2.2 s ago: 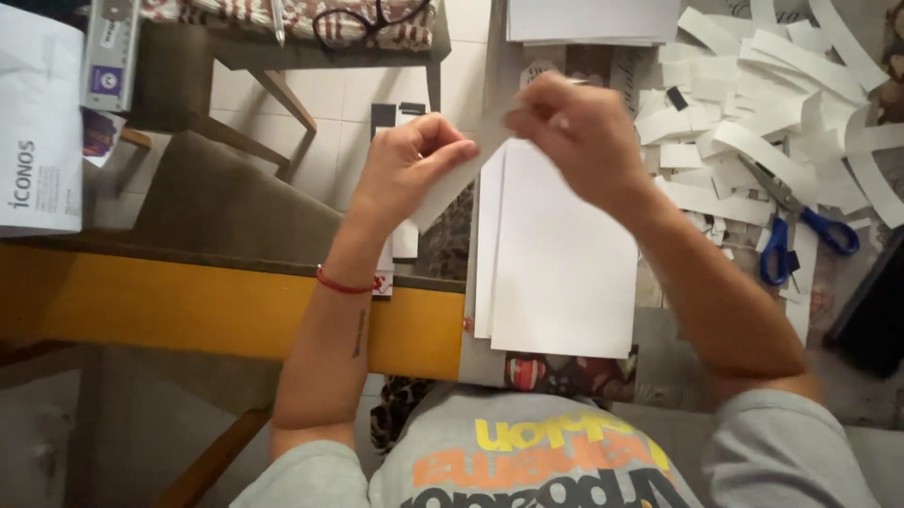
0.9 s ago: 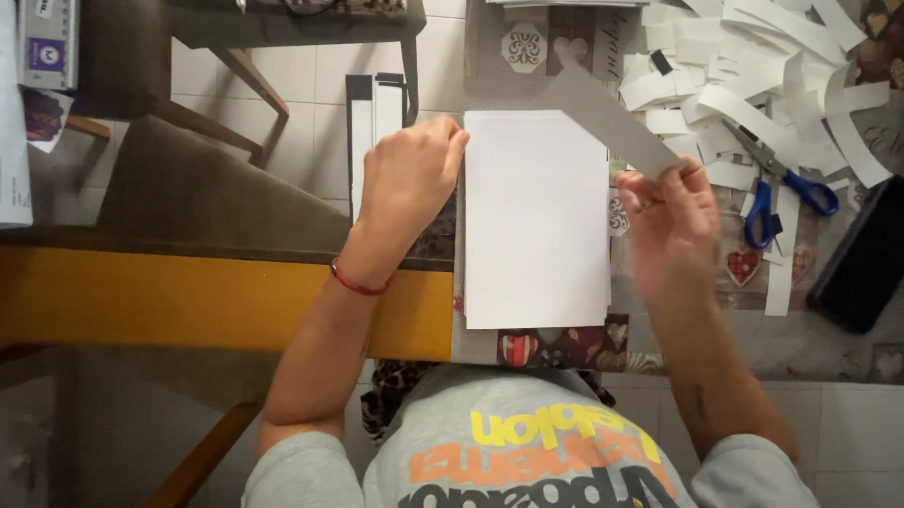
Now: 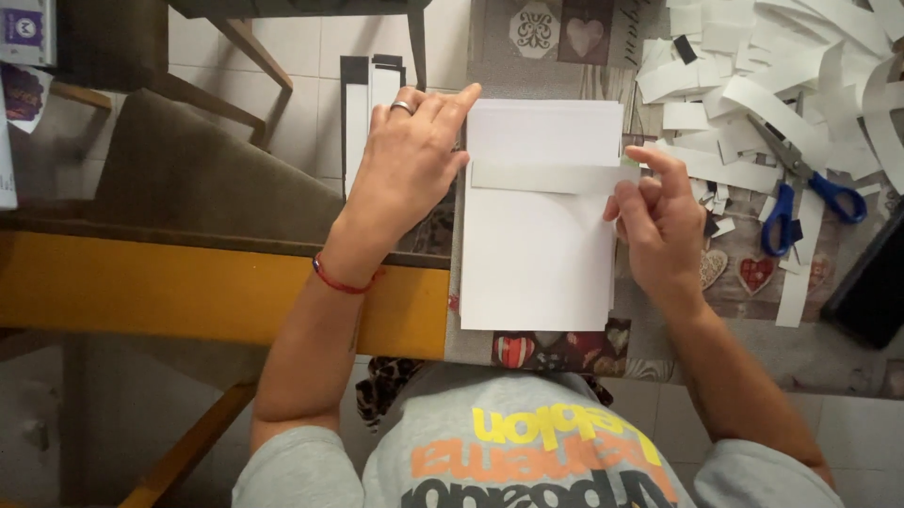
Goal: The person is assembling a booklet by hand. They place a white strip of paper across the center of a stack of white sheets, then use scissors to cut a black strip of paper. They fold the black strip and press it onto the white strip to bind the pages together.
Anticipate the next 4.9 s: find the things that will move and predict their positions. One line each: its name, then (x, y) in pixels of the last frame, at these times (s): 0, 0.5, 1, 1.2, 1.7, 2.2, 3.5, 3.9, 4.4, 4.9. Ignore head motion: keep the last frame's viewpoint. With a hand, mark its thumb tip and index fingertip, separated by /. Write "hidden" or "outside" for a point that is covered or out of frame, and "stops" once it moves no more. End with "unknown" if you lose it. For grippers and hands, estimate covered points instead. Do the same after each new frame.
black adhesive strip with white backing: (555, 176) (551, 181) (551, 179) (551, 179) (548, 177) (549, 177) (721, 159) (735, 159) (741, 166) (584, 142)
blue-handled scissors: (797, 172) (797, 172) (797, 172) (797, 172) (797, 172) (797, 172) (790, 215) (818, 227) (738, 260) (724, 245)
left hand: (462, 157)/(472, 88) (480, 174)/(475, 92) (478, 174)/(475, 93) (474, 169)/(476, 93) (466, 153)/(475, 93) (478, 139)/(476, 86) (712, 149)/(676, 163) (730, 149)/(696, 161) (733, 159)/(715, 159) (727, 164)/(711, 165)
right hand: (625, 186)/(626, 156) (614, 189)/(640, 144) (629, 182)/(661, 133) (631, 180)/(661, 132) (631, 178)/(660, 132) (630, 178)/(661, 129) (789, 261)/(820, 234) (807, 275)/(869, 243) (709, 307)/(699, 268) (680, 281)/(683, 257)

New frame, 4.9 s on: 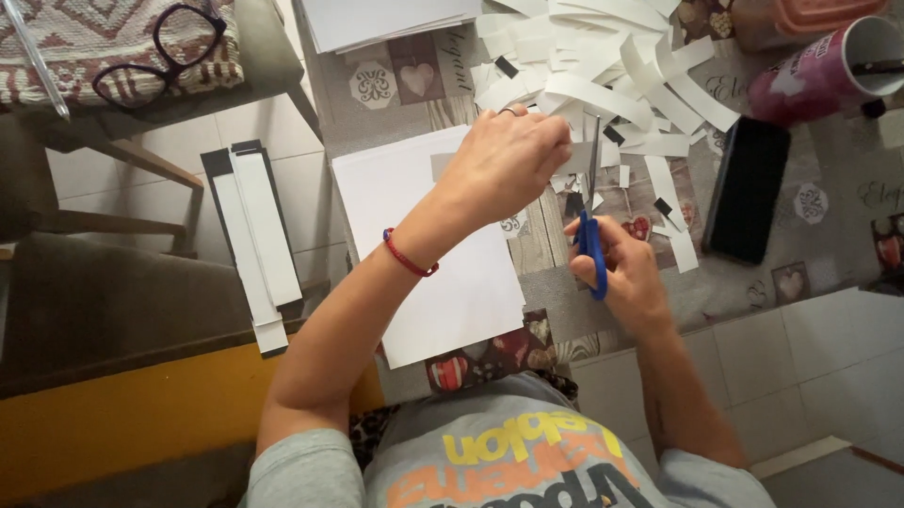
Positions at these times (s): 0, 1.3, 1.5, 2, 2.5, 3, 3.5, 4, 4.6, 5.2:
black adhesive strip with white backing: (444, 167) (525, 151) (492, 170) (448, 199) (457, 201) (460, 206) stops
blue-handled scissors: (589, 219) (631, 164) (625, 167) (603, 178) stops
left hand: (562, 151)/(554, 155) (537, 126)/(533, 131) (493, 136)/(496, 115) (459, 243)/(452, 177) (479, 269)/(456, 179) (477, 273)/(455, 182) (481, 275)/(457, 183) (480, 274)/(457, 183) (479, 276)/(458, 183) (488, 281)/(459, 185)
right hand: (565, 261)/(567, 238) (640, 190)/(681, 126) (575, 149)/(576, 138) (445, 197)/(444, 181) (456, 205)/(463, 186) (464, 204)/(467, 189) (468, 204)/(471, 189) (468, 201)/(469, 189) (463, 198)/(469, 189) (459, 204)/(466, 193)

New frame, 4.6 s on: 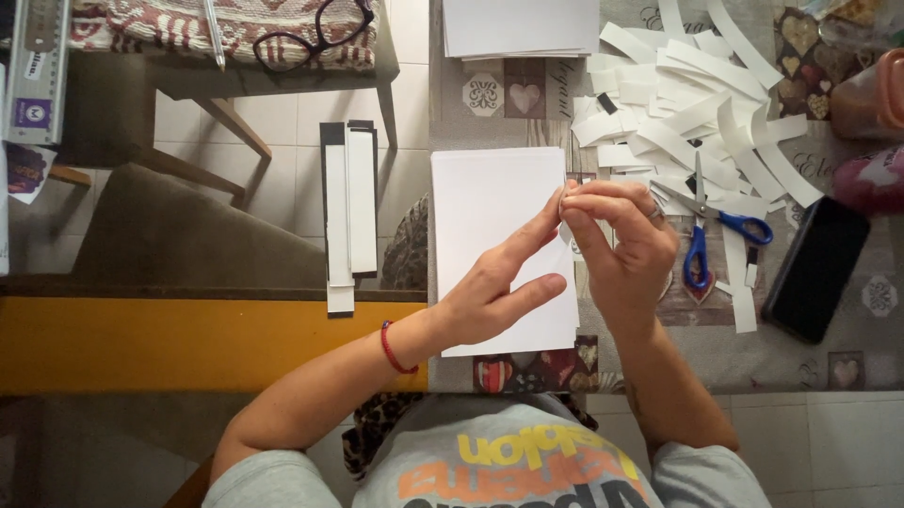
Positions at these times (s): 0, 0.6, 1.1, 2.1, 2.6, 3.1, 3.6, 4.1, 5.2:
black adhesive strip with white backing: (562, 214) (563, 215) (565, 212) (567, 207) (552, 233) (568, 172) (538, 189) (515, 249) (520, 206)
left hand: (565, 280)/(565, 191) (573, 286)/(567, 193) (570, 288)/(566, 192) (577, 295)/(571, 199) (546, 249)/(550, 239) (484, 195)/(492, 194) (471, 190)/(485, 180) (462, 187)/(480, 176) (461, 208)/(473, 202)
right hand: (564, 206)/(570, 200) (559, 211)/(568, 202) (566, 208)/(569, 200) (566, 210)/(572, 206) (551, 234)/(553, 232) (801, 136)/(795, 135) (714, 156)/(698, 126) (580, 212)/(536, 229) (623, 196)/(565, 189)

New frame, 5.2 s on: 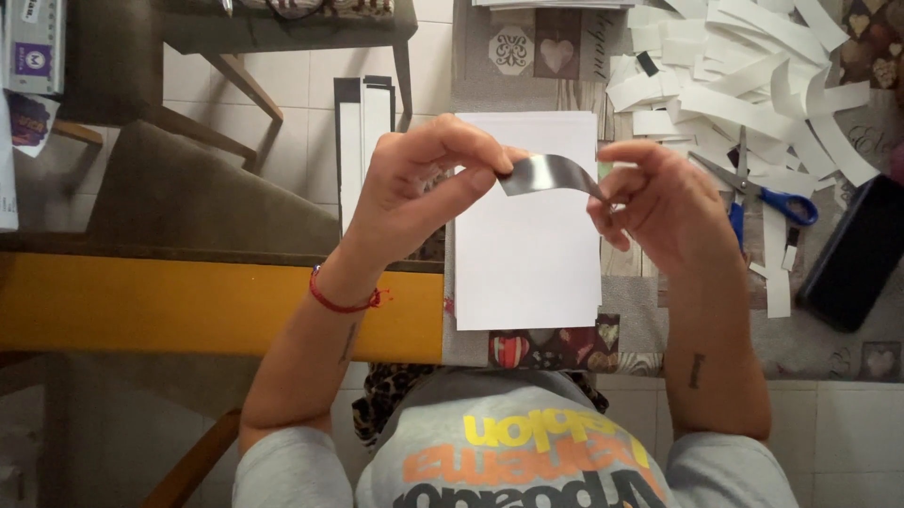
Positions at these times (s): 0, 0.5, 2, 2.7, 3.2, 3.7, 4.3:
black adhesive strip with white backing: (554, 171) (578, 161) (533, 174) stops
left hand: (491, 170)/(506, 164) (489, 152)/(508, 152) (474, 153)/(466, 139) (472, 150)/(466, 149) (473, 153)/(466, 154) stops
right hand: (667, 163)/(601, 155) (653, 154)/(643, 133) (601, 157)/(599, 145) (594, 153)/(601, 140) (591, 155)/(598, 145) stops

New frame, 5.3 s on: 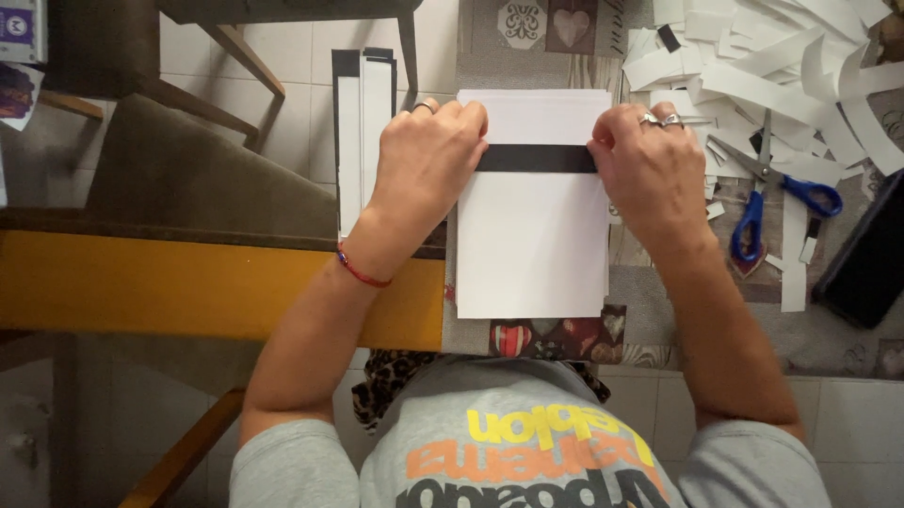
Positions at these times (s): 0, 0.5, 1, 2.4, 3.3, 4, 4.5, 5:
black adhesive strip with white backing: (535, 158) (558, 159) (531, 156) (527, 156) (524, 172) hidden hidden hidden
white paper sheet: (533, 207) (533, 207) (533, 207) (533, 207) (529, 214) outside outside outside
left hand: (476, 142)/(468, 136) (484, 141)/(471, 130) (475, 145)/(470, 131) (457, 138)/(462, 128) (461, 100)/(449, 109) (338, 41)/(338, 22) (319, 34)/(319, 14) (337, 50)/(339, 19)
right hand: (602, 141)/(605, 134) (475, 230)/(487, 154) (527, 225)/(567, 143) (540, 223)/(585, 138) (552, 303)/(532, 294) outside outside (376, 135)/(385, 59)

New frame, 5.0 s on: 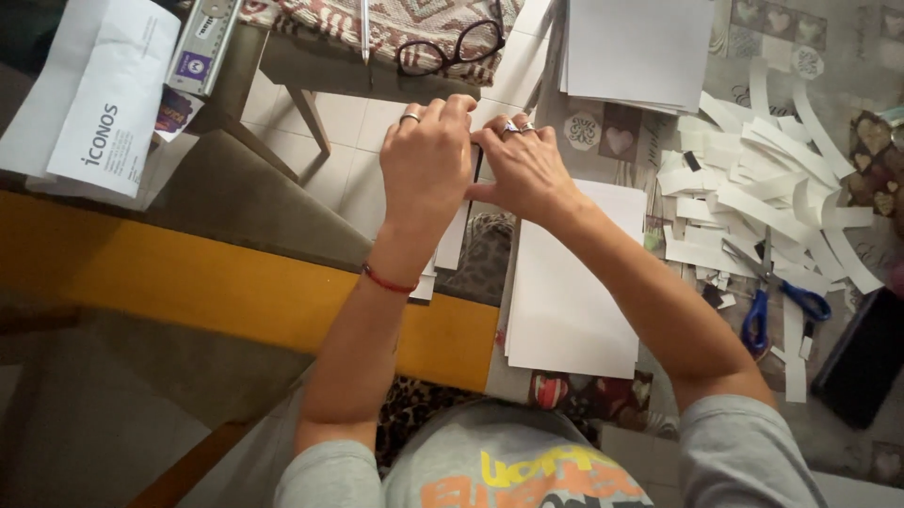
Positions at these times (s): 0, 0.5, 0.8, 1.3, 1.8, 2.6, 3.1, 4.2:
black adhesive strip with white backing: (452, 240) (452, 240) (452, 240) (452, 240) (452, 240) (479, 240) (507, 177) (626, 244)
left hand: (460, 129)/(469, 108) (473, 129)/(475, 114) (473, 130)/(475, 114) (472, 137)/(473, 117) (475, 138)/(474, 122) (468, 135)/(470, 118) (477, 141)/(471, 140) (540, 194)/(545, 191)
right hand: (458, 196)/(477, 140) (460, 196)/(478, 154) (458, 194)/(481, 149) (457, 195)/(480, 156) (464, 190)/(479, 149) (459, 190)/(475, 145) (492, 133)/(496, 141) (667, 252)/(665, 269)

